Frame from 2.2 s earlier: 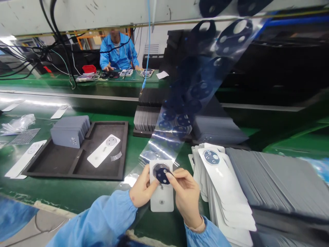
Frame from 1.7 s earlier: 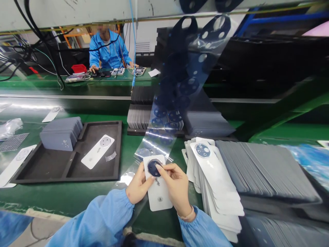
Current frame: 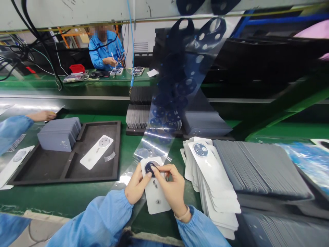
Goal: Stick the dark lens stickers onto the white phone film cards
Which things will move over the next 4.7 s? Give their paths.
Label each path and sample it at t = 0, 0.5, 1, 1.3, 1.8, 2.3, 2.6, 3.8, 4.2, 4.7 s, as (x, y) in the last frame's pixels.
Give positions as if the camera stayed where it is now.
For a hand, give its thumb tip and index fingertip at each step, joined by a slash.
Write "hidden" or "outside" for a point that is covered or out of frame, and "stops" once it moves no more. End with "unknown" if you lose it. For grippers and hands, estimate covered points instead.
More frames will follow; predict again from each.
white phone film card: (155, 185) (156, 189) (149, 185) (150, 170) (214, 163) stops
dark round lens sticker: (152, 169) (154, 173) (145, 165) (146, 157) (208, 147) stops
white phone film card: (97, 152) (97, 152) (97, 152) (97, 152) (97, 152) (94, 157) (93, 158) (131, 186) (139, 192) (142, 190)
dark round lens sticker: hidden hidden hidden hidden hidden hidden hidden (150, 156) (157, 161) (158, 163)
left hand: (152, 172)/(153, 163) (156, 177)/(154, 166) (146, 167)/(144, 160) (138, 165)/(137, 155) (102, 145)/(89, 140) (104, 151)/(92, 149) (102, 153)/(89, 148) (136, 164)/(143, 161) (142, 174)/(148, 167) (143, 174)/(147, 170)
right hand: (154, 168)/(155, 170) (151, 167)/(155, 166) (150, 173)/(154, 154) (150, 181)/(158, 160) (195, 161)/(199, 147) (161, 156)/(171, 141) (152, 165)/(163, 146) (155, 163)/(165, 146) (157, 164)/(155, 157) (159, 163)/(157, 161)

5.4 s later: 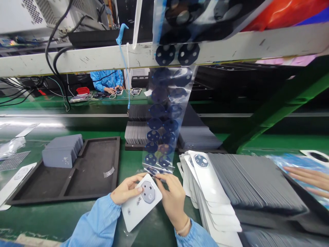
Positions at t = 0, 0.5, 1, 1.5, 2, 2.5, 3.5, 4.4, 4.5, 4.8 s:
white phone film card: (140, 202) (139, 201) (133, 191) (135, 182) (149, 190) stops
dark round lens sticker: (156, 178) (154, 174) (151, 174) (155, 181) (151, 175) (149, 177) stops
left hand: (143, 189)/(145, 187) (141, 188)/(146, 183) (134, 174)/(137, 170) (133, 168)/(131, 166) (145, 179)/(143, 173) (147, 182)/(146, 175) stops
right hand: (159, 177)/(155, 177) (157, 178)/(155, 183) (155, 178)/(155, 183) (155, 174)/(162, 179) (153, 176)/(164, 174) (150, 177)/(160, 174) stops

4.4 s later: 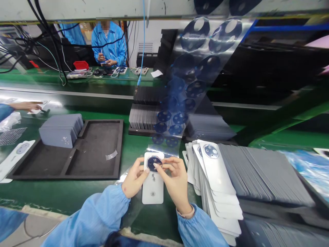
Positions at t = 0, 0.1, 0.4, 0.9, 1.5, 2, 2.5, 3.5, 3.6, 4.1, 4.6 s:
white phone film card: (153, 178) (153, 179) (154, 178) (154, 178) (154, 177) (154, 177) (154, 178) (152, 175) (151, 175) (149, 171) (150, 169)
dark round lens sticker: (155, 163) (155, 163) (155, 163) (154, 163) (154, 163) (154, 163) (154, 163) (150, 164) (149, 164) (147, 162) (149, 169)
left hand: (152, 168)/(150, 161) (152, 168)/(150, 162) (152, 168)/(150, 161) (152, 168)/(150, 161) (152, 168)/(150, 161) (152, 168)/(150, 161) (153, 169)/(151, 162) (147, 167)/(146, 162) (145, 165)/(145, 161) (142, 165)/(142, 162) (141, 170)/(142, 167)
right hand: (156, 164)/(166, 161) (156, 164)/(166, 161) (156, 165)/(166, 161) (157, 164)/(167, 160) (156, 164)/(167, 159) (156, 164)/(167, 158) (155, 163)/(165, 159) (154, 174)/(173, 164) (155, 173)/(175, 164) (157, 171)/(165, 163) (156, 174)/(158, 173)

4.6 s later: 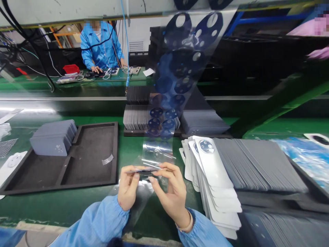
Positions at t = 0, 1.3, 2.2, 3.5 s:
left hand: (137, 174)/(137, 171) (143, 182)/(137, 167) (140, 177)/(140, 167) (144, 171)/(140, 162)
right hand: (152, 177)/(154, 175) (149, 180)/(146, 183) (150, 178)/(148, 179) (154, 171)/(160, 167)

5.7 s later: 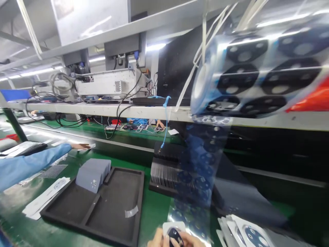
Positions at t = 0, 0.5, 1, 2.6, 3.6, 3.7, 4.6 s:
white phone film card: hidden hidden outside outside outside outside (142, 246)
dark round lens sticker: hidden hidden (181, 244) (184, 216) (178, 231) (178, 246) outside

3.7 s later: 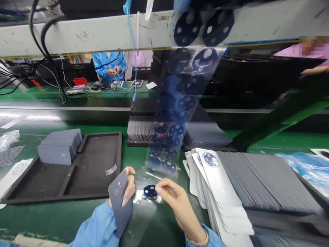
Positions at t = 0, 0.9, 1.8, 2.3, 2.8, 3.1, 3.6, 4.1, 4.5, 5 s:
white phone film card: (123, 203) (119, 201) (132, 197) (144, 185) (142, 194) (136, 183) (156, 188) stops
dark round lens sticker: (151, 191) (142, 200) (143, 205) stops
dark round lens sticker: hidden hidden hidden hidden (155, 166) (149, 182) (156, 173) stops
right hand: (154, 190)/(155, 191) (144, 204)/(145, 179) (163, 184)/(162, 172) (160, 164)/(157, 151) (160, 174)/(152, 171) (152, 181)/(154, 182) (157, 173)/(160, 173) stops

